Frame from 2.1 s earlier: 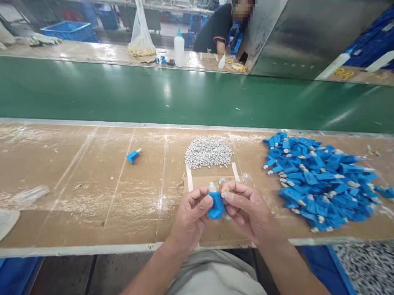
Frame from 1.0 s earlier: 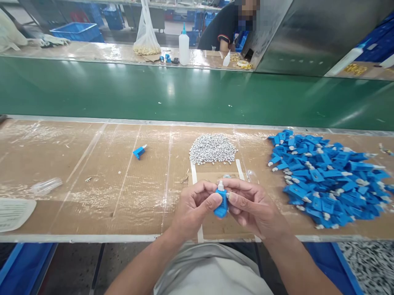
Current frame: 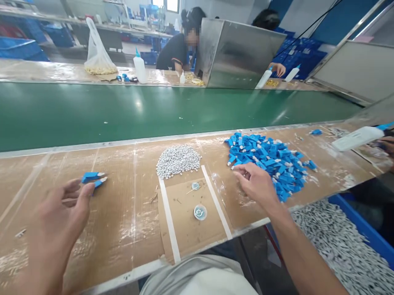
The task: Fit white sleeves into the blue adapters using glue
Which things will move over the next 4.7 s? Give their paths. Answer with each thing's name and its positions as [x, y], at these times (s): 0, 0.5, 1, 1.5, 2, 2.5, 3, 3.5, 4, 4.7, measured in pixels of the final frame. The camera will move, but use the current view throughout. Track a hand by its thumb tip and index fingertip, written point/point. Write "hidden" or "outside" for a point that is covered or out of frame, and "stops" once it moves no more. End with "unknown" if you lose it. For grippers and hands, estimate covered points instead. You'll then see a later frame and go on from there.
blue adapter with white tip: hidden [225, 156] [194, 215] [173, 216] [177, 217] [194, 222] [193, 224] [193, 226] [186, 224] [182, 225]
left hand: [94, 184]/[86, 182] [158, 216]/[161, 211] [194, 203]/[203, 210] [174, 210]/[178, 206] [176, 210]/[184, 209] [191, 215]/[201, 220] [191, 216]/[201, 221] [191, 219]/[201, 222] [183, 218]/[193, 217] [178, 217]/[189, 217]
right hand: [234, 172]/[231, 170] [222, 159]/[221, 161] [204, 211]/[197, 204] [199, 210]/[199, 211] [206, 209]/[205, 213] [210, 207]/[207, 209] [206, 207]/[202, 211] [204, 212]/[200, 215] [209, 209]/[207, 208] [184, 177]/[184, 180]

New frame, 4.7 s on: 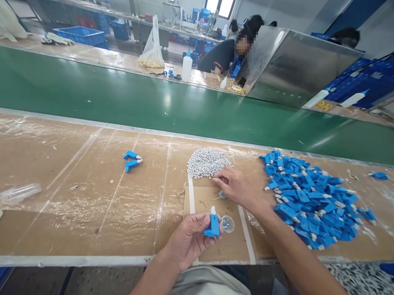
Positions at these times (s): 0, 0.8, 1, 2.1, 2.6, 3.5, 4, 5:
blue adapter with white tip: [213, 225] [208, 220] [210, 212] stops
small white sleeve: hidden [212, 177] [220, 198] [215, 208] [233, 204] [232, 211] [222, 213] [220, 213]
left hand: [212, 216]/[221, 220] [206, 212]/[215, 213] [208, 206]/[216, 205] [212, 211]/[218, 210] [208, 207]/[217, 214] [207, 210]/[217, 211] [210, 211]/[219, 217] [206, 211]/[216, 206]
right hand: [216, 179]/[215, 182] [213, 179]/[215, 184] [223, 196]/[223, 202] [217, 208]/[216, 211] [234, 205]/[233, 206] [235, 211]/[232, 210] [225, 212]/[224, 216] [223, 213]/[222, 216]

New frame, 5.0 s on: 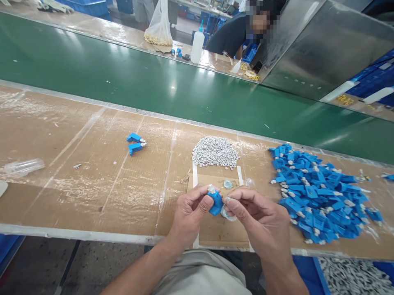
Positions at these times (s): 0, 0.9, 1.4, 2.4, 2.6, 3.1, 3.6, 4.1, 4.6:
blue adapter with white tip: [215, 202] [217, 200] [225, 207] [219, 209] [222, 211] [226, 214] [223, 210] [219, 207] [223, 207]
small white sleeve: [225, 200] [222, 198] [232, 203] [227, 203] [229, 206] [233, 208] [230, 205] [228, 201] [233, 200]
left hand: [211, 197]/[220, 193] [218, 198]/[223, 197] [228, 202]/[242, 205] [224, 201]/[230, 209] [227, 203]/[228, 220] [229, 207]/[237, 221] [226, 205]/[232, 212] [224, 201]/[229, 204] [223, 197]/[233, 210]
right hand: [228, 201]/[227, 203] [224, 199]/[223, 203] [234, 206]/[225, 190] [231, 204]/[218, 191] [230, 205]/[217, 193] [234, 208]/[224, 196] [230, 206]/[231, 207] [229, 201]/[227, 205] [235, 200]/[233, 206]

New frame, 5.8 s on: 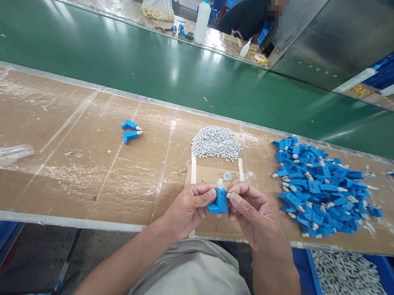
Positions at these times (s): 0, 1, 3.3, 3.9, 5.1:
blue adapter with white tip: [219, 200] [200, 194] [182, 186] [186, 186] [224, 186]
small white sleeve: [229, 196] [270, 178] hidden hidden hidden
left hand: [221, 190]/[226, 203] [200, 186]/[207, 185] [180, 178]/[186, 180] [187, 182]/[189, 179] [224, 175]/[226, 179]
right hand: [232, 194]/[230, 200] [272, 179]/[268, 181] [237, 117]/[236, 121] [223, 133]/[224, 128] [267, 177]/[249, 177]

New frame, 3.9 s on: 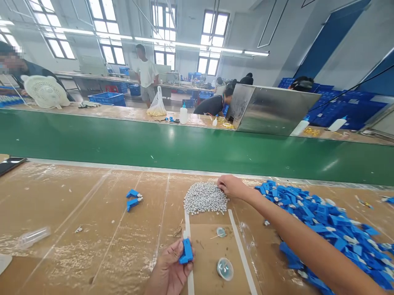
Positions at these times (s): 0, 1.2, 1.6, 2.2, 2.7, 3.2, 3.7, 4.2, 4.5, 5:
blue adapter with white tip: [187, 251] [203, 242] [211, 245] [205, 241] [205, 239] [217, 245] [218, 245] [219, 243] [222, 246] [224, 250]
small white sleeve: hidden [222, 229] [222, 238] [238, 231] [242, 237] [230, 240] [224, 236] [224, 237] [228, 239] [230, 244]
left hand: [186, 245]/[189, 241] [199, 233]/[207, 236] [209, 235]/[217, 237] [203, 231]/[207, 238] [203, 230]/[206, 237] [215, 236]/[223, 237] [216, 238]/[225, 234] [218, 235]/[225, 233] [221, 236]/[232, 238] [224, 238]/[233, 249]
right hand: [216, 188]/[216, 183] [224, 231]/[221, 232] [224, 241]/[223, 245] [242, 232]/[236, 231] [244, 237]/[240, 238] [231, 241]/[229, 244] [227, 237]/[225, 244] [225, 237]/[224, 243] [229, 239]/[223, 228] [230, 244]/[222, 232]

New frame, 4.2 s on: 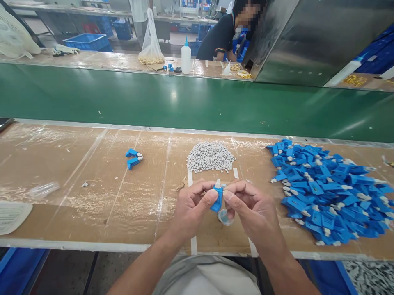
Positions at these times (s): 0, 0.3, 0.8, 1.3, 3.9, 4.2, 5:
blue adapter with white tip: [217, 198] [221, 202] [223, 205] [223, 202] [138, 150] [131, 152] [137, 155]
small white sleeve: [224, 193] [228, 195] [230, 199] [232, 196] hidden hidden hidden
left hand: [218, 192]/[225, 189] [221, 193]/[233, 194] [225, 195]/[233, 204] [224, 193]/[232, 203] [148, 150]/[145, 148] [145, 151]/[138, 140] [190, 177]/[192, 166]
right hand: [225, 193]/[223, 198] [230, 196]/[223, 185] [230, 199]/[222, 188] [235, 197]/[221, 185] [292, 172]/[285, 168] [276, 138]/[280, 133] [264, 144]/[265, 137]

